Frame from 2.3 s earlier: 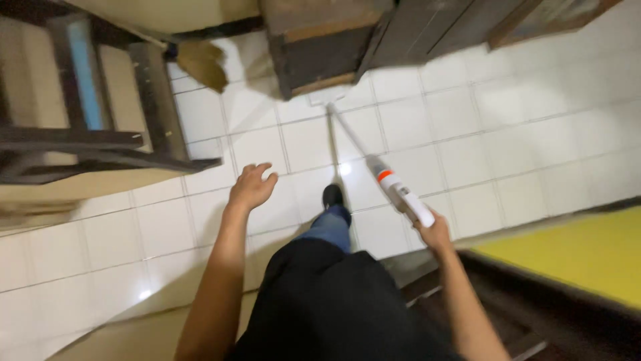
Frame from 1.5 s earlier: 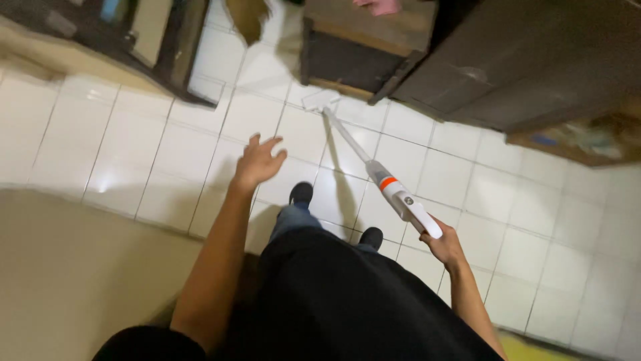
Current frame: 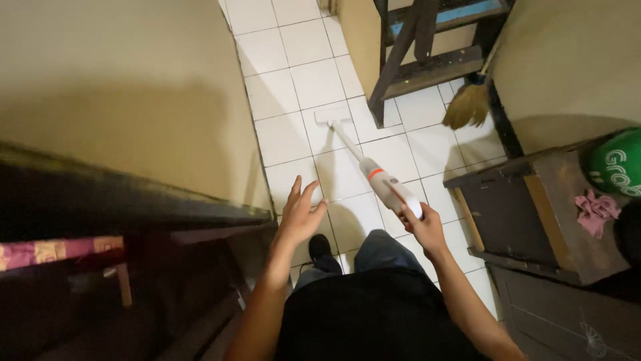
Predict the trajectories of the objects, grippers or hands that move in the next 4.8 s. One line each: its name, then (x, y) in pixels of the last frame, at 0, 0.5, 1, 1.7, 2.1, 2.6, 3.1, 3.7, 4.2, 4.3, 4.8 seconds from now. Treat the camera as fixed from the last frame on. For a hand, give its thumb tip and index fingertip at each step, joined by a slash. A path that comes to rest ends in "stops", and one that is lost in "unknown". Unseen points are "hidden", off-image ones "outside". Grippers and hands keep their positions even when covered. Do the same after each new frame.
white stick vacuum cleaner with orange ring: (374, 171) (368, 95) (366, 11) outside outside outside outside outside outside outside outside
left hand: (326, 201)/(316, 180) (320, 134)/(307, 120) (329, 41)/(311, 26) outside outside outside outside outside outside outside outside
right hand: (401, 207)/(402, 210) (389, 120)/(391, 132) (390, 30)/(388, 45) outside outside outside outside outside outside outside outside

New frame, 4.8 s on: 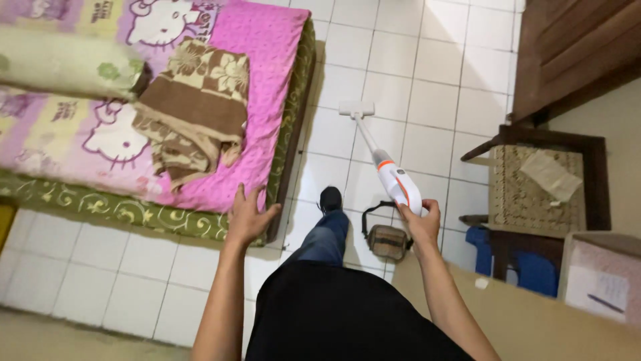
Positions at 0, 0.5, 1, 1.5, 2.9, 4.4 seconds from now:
white stick vacuum cleaner with orange ring: (384, 162) (387, 58) outside outside outside outside
left hand: (278, 208)/(261, 185) (313, 88)/(297, 72) outside outside outside outside
right hand: (402, 206)/(420, 204) (411, 87)/(421, 92) outside outside outside outside

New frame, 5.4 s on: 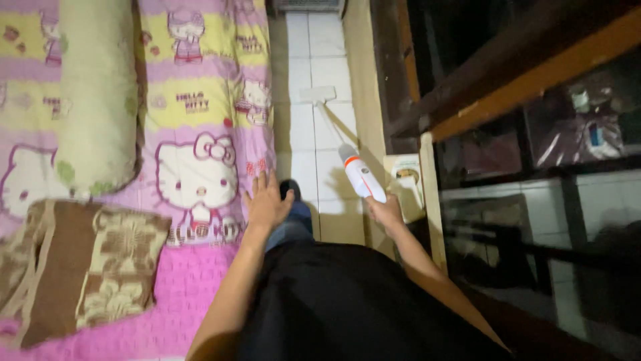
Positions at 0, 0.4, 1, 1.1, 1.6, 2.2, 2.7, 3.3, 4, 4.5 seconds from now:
white stick vacuum cleaner with orange ring: (351, 158) (329, 106) (328, 77) (325, 71) (312, 80) (320, 147) (343, 243) (334, 349) outside outside
left hand: (292, 193)/(268, 168) (268, 141)/(252, 114) (271, 131)/(257, 114) (264, 129)/(250, 112) (236, 156)/(222, 142) (248, 203)/(230, 183) (237, 333)/(203, 314) outside outside outside
right hand: (368, 197)/(369, 202) (341, 142)/(343, 147) (344, 108)/(348, 112) (341, 106)/(344, 111) (331, 112)/(334, 117) (339, 181)/(344, 186) (358, 285)/(363, 291) outside outside outside

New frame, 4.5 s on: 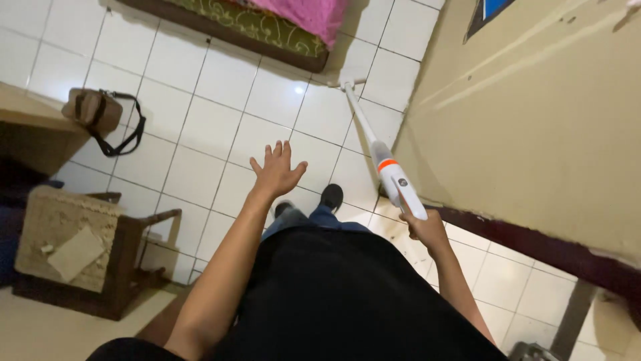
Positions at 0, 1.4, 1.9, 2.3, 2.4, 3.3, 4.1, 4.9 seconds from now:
white stick vacuum cleaner with orange ring: (386, 161) (293, 179) (245, 131) (177, 81) (163, 72) outside outside outside
left hand: (305, 166)/(284, 143) (239, 252)/(211, 248) (218, 232)/(194, 231) (152, 164)/(133, 167) (134, 150)/(117, 152) outside outside outside
right hand: (403, 218)/(408, 225) (340, 190)/(339, 197) (284, 144)/(290, 152) (220, 86)/(231, 98) (199, 69)/(214, 83) outside outside outside

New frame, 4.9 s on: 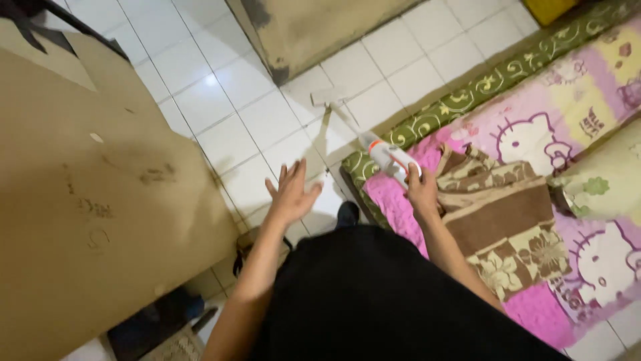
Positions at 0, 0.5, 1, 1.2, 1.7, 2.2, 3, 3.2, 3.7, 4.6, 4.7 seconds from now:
white stick vacuum cleaner with orange ring: (375, 144) (412, 128) (397, 116) (377, 106) (295, 101) (191, 41) outside outside outside outside outside
left hand: (322, 186)/(301, 159) (349, 169)/(329, 144) (339, 138)/(321, 115) (313, 124)/(297, 102) (232, 123)/(215, 117) (172, 112)/(157, 112) outside outside outside outside outside
right hand: (411, 167)/(408, 176) (448, 151)/(440, 161) (405, 146)/(410, 161) (404, 133)/(409, 139) (338, 113)/(344, 118) (213, 55)/(223, 63) outside outside outside outside outside

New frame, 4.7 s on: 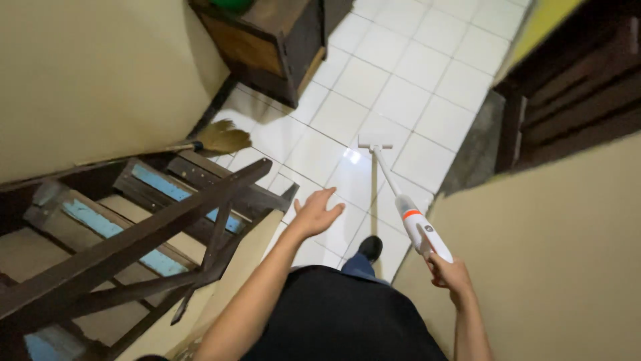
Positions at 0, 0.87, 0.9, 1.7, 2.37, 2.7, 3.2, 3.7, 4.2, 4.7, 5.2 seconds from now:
white stick vacuum cleaner with orange ring: (410, 212) (401, 84) (401, 86) (436, 43) (413, 60) (387, 59) (344, 61) (306, 45) (288, 45) (295, 55) (309, 60)
left hand: (343, 207)/(333, 189) (361, 90)/(347, 88) (362, 83)/(348, 81) (407, 89)/(385, 102) (420, 96)/(395, 110) (392, 94)/(367, 107) (375, 99)/(347, 102) (331, 81)/(307, 93) (324, 75)/(302, 90) (334, 89)/(313, 107) (353, 93)/(329, 107)
right hand: (430, 256)/(432, 264) (440, 108)/(444, 116) (441, 104)/(444, 112) (492, 30)/(499, 34) (457, 57)/(465, 58) (424, 55)/(435, 56) (376, 55)/(387, 57) (332, 49)/(344, 52) (310, 49)/(321, 51) (320, 56)/(329, 57) (336, 62)/(346, 63)

